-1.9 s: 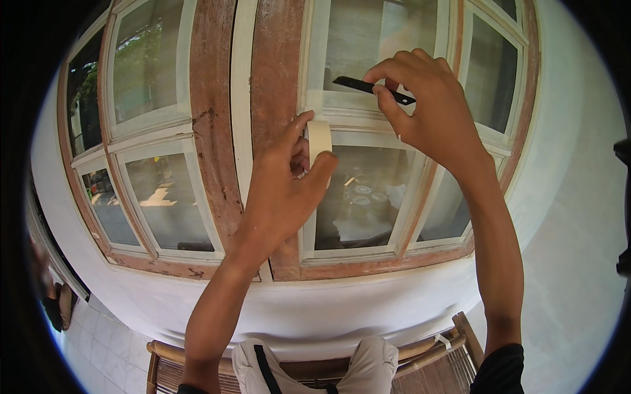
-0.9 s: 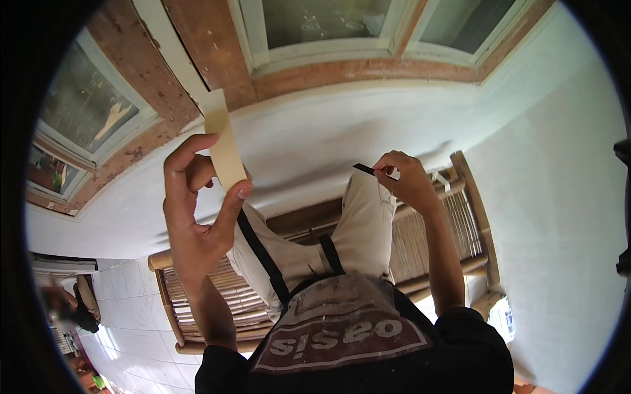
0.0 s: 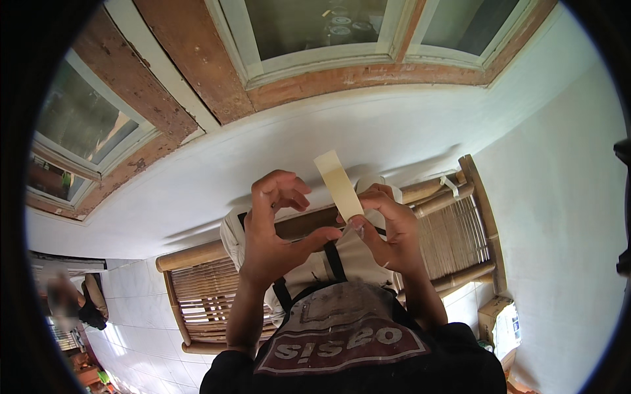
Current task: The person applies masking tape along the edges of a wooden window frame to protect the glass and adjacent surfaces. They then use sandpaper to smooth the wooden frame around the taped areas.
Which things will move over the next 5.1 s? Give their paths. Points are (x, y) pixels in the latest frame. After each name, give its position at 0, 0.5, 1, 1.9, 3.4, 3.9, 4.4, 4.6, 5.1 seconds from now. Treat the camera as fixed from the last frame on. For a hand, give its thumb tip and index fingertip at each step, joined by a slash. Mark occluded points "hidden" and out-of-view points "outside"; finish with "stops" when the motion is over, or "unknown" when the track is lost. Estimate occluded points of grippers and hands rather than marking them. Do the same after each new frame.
roll of cream masking tape: (343, 193) (396, 88) hidden hidden hidden hidden hidden hidden hidden
black cutter blade: (391, 203) (407, 224) stops
left hand: (335, 224)/(295, 170) (318, 72)/(321, 51) unknown
right hand: (346, 223)/(346, 208) (407, 150)/(417, 123) unknown

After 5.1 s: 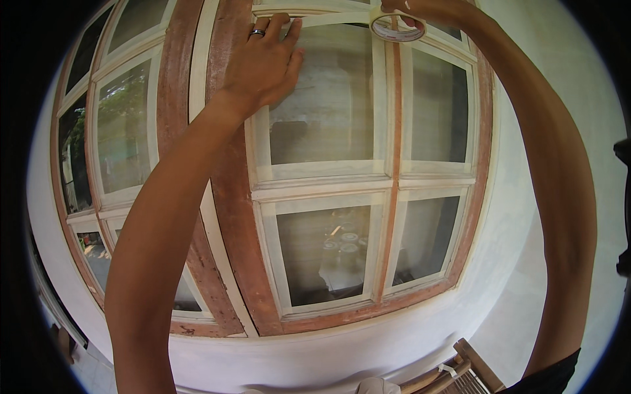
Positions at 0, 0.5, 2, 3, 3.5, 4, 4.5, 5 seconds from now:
roll of cream masking tape: (397, 24) (418, 36) (408, 37) hidden hidden hidden (400, 32) (400, 32)
black cutter blade: hidden hidden hidden outside outside outside (452, 132) (432, 22)
right hand: (383, 9)/(388, 4) (391, 27)/(386, 24) (375, 24)/(381, 20) unknown

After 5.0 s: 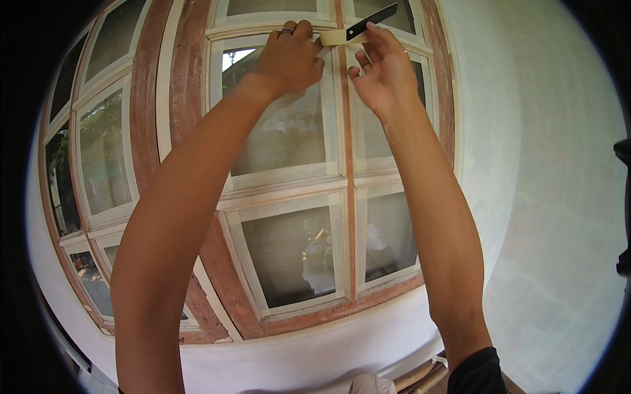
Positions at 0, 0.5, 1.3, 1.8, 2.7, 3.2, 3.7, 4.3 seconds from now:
roll of cream masking tape: (340, 37) (360, 28) (363, 27) (365, 26) (373, 26) (305, 14) (212, 21) (239, 266)
black cutter blade: (372, 21) (393, 32) (340, 44) (342, 47) (346, 44) (323, 45) (324, 54) (330, 294)
left hand: (311, 57)/(314, 39) (335, 28)/(347, 25) (349, 27)/(358, 27) (352, 26)/(361, 26) (359, 28)/(366, 29) outside (166, 48)/(182, 39) (219, 286)/(225, 266)
right hand: (372, 24)/(369, 31) (386, 37)/(381, 40) (336, 58)/(343, 54) (340, 57)/(344, 55) (343, 63)/(349, 60) (330, 59)/(335, 58) (330, 66)/(341, 69) (342, 297)/(341, 293)

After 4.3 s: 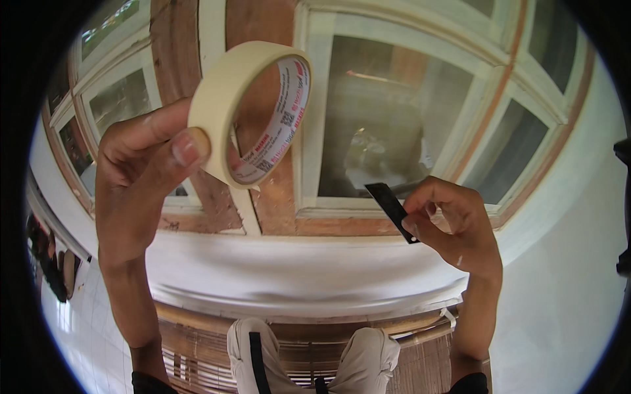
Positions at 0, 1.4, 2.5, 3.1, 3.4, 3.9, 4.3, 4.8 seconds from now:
roll of cream masking tape: (251, 114) hidden outside hidden hidden hidden hidden hidden
black cutter blade: (392, 212) (217, 322) hidden hidden hidden hidden hidden hidden
right hand: (408, 222)/(411, 217) (217, 320)/(219, 321) unknown

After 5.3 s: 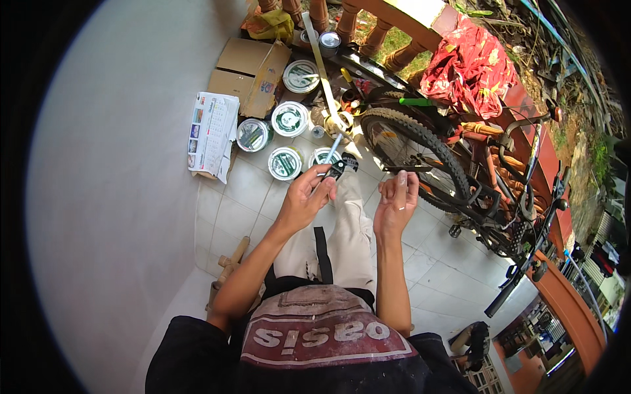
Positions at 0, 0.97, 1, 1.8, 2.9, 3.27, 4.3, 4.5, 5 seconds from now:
black cutter blade: (406, 168) (234, 339) (231, 340) (240, 327) hidden hidden hidden hidden hidden
translucent plastic blade case with black label: (333, 171) (213, 315) (212, 317) (228, 310) (248, 334) (245, 332) (280, 318) (288, 319) (301, 243)
left hand: (332, 180)/(336, 170) (224, 323)/(222, 311) (223, 326)/(220, 313) (239, 323)/(244, 310) (257, 335)/(274, 321) (254, 330)/(271, 316) (293, 326)/(299, 305) (302, 325)/(306, 303) (303, 243)/(295, 224)
right hand: (398, 177)/(396, 175) (261, 352)/(252, 351) (257, 354)/(248, 352) (231, 325)/(231, 309) (311, 326)/(252, 344) (299, 332)/(245, 343) (358, 302)/(314, 321) (363, 294)/(317, 313) (300, 238)/(303, 229)

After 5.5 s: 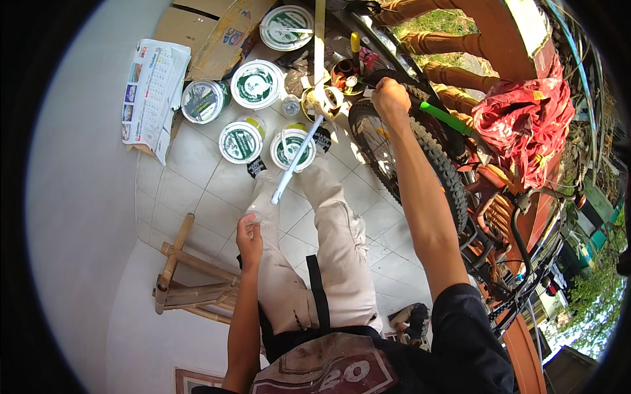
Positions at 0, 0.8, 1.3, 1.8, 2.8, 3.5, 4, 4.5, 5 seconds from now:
reddish-brown sandpaper sheet: hidden hidden hidden hidden hidden (224, 303) (222, 355) (214, 341) (254, 374)
left hand: (256, 226)/(251, 216) (263, 232)/(261, 226) (265, 232)/(261, 226) (266, 232)/(262, 226) (265, 229)/(261, 225) (208, 308)/(207, 277) (221, 375)/(222, 366) (227, 380)/(223, 373) (256, 376)/(250, 373)
right hand: (375, 92)/(377, 89) (341, 79)/(340, 77) (338, 76)/(340, 75) (340, 77)/(340, 78) (349, 63)/(354, 67) (248, 332)/(254, 319) (236, 338)/(228, 320) (217, 347)/(208, 335) (254, 375)/(252, 372)

